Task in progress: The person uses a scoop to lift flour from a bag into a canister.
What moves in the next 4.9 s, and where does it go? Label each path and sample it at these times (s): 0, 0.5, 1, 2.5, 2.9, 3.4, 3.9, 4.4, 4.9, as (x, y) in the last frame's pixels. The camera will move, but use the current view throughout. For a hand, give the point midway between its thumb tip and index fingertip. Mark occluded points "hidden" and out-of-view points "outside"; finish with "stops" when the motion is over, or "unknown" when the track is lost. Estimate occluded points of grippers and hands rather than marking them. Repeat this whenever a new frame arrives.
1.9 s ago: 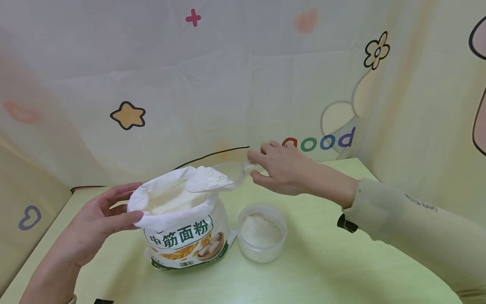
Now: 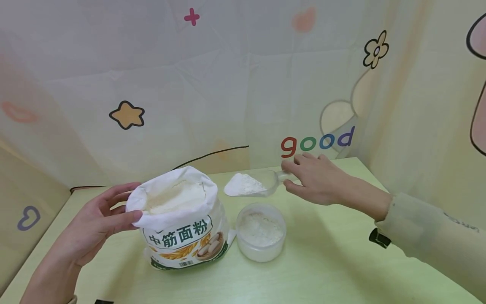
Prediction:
clear plastic scoop: (266, 182) (274, 187) (279, 193) (284, 199) (285, 200) (285, 200) (283, 201) stops
right hand: (284, 176) (292, 181) (297, 186) (301, 187) (301, 187) (301, 187) (297, 188) stops

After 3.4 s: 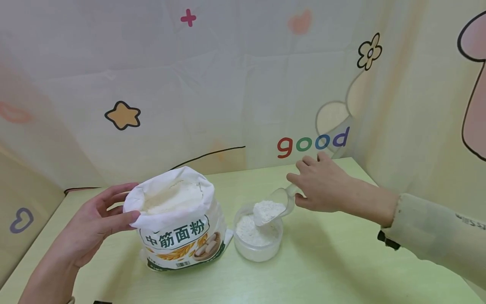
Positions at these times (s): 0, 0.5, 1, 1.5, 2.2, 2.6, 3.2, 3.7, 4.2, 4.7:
clear plastic scoop: (282, 200) (279, 201) (278, 201) (278, 201) (278, 201) (277, 195) (273, 188) (269, 184) (261, 173) (247, 168)
right hand: (297, 187) (293, 187) (293, 187) (292, 187) (294, 185) (292, 181) (293, 176) (287, 171) (284, 165) (270, 159)

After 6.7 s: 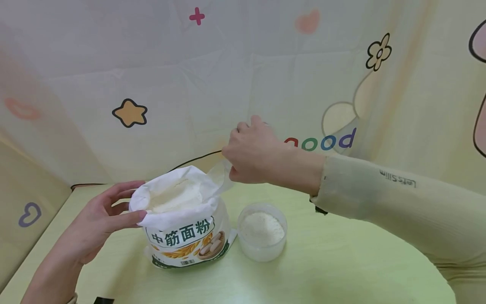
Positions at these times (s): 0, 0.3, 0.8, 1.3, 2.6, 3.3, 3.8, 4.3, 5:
clear plastic scoop: (221, 175) (216, 175) (206, 181) (197, 183) (192, 188) (187, 193) stops
right hand: (245, 162) (237, 163) (226, 167) (215, 169) (213, 171) (209, 178) (206, 181) (206, 184) (209, 181)

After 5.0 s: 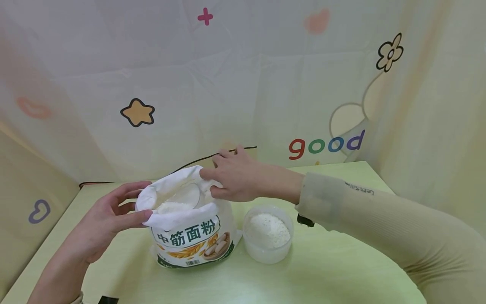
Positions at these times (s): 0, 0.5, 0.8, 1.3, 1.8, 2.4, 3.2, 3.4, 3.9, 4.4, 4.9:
clear plastic scoop: (191, 193) (196, 189) (200, 185) (205, 180) (213, 174) (229, 168) (252, 169) (256, 169) (267, 175) (274, 179) (281, 189)
right hand: (215, 181) (220, 179) (223, 176) (228, 169) (237, 165) (252, 162) (273, 163) (278, 165) (287, 170) (292, 175) (299, 183)

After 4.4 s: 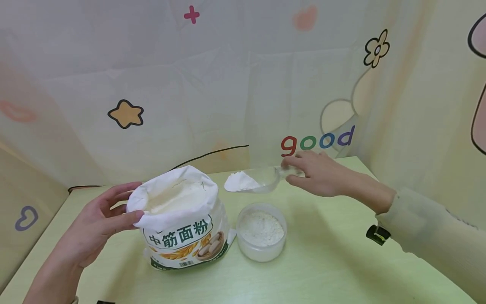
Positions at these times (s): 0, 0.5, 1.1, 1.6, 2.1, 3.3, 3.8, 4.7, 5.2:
clear plastic scoop: (266, 177) (273, 187) (276, 193) (277, 195) (279, 197) stops
right hand: (284, 172) (291, 180) (293, 185) (295, 186) stops

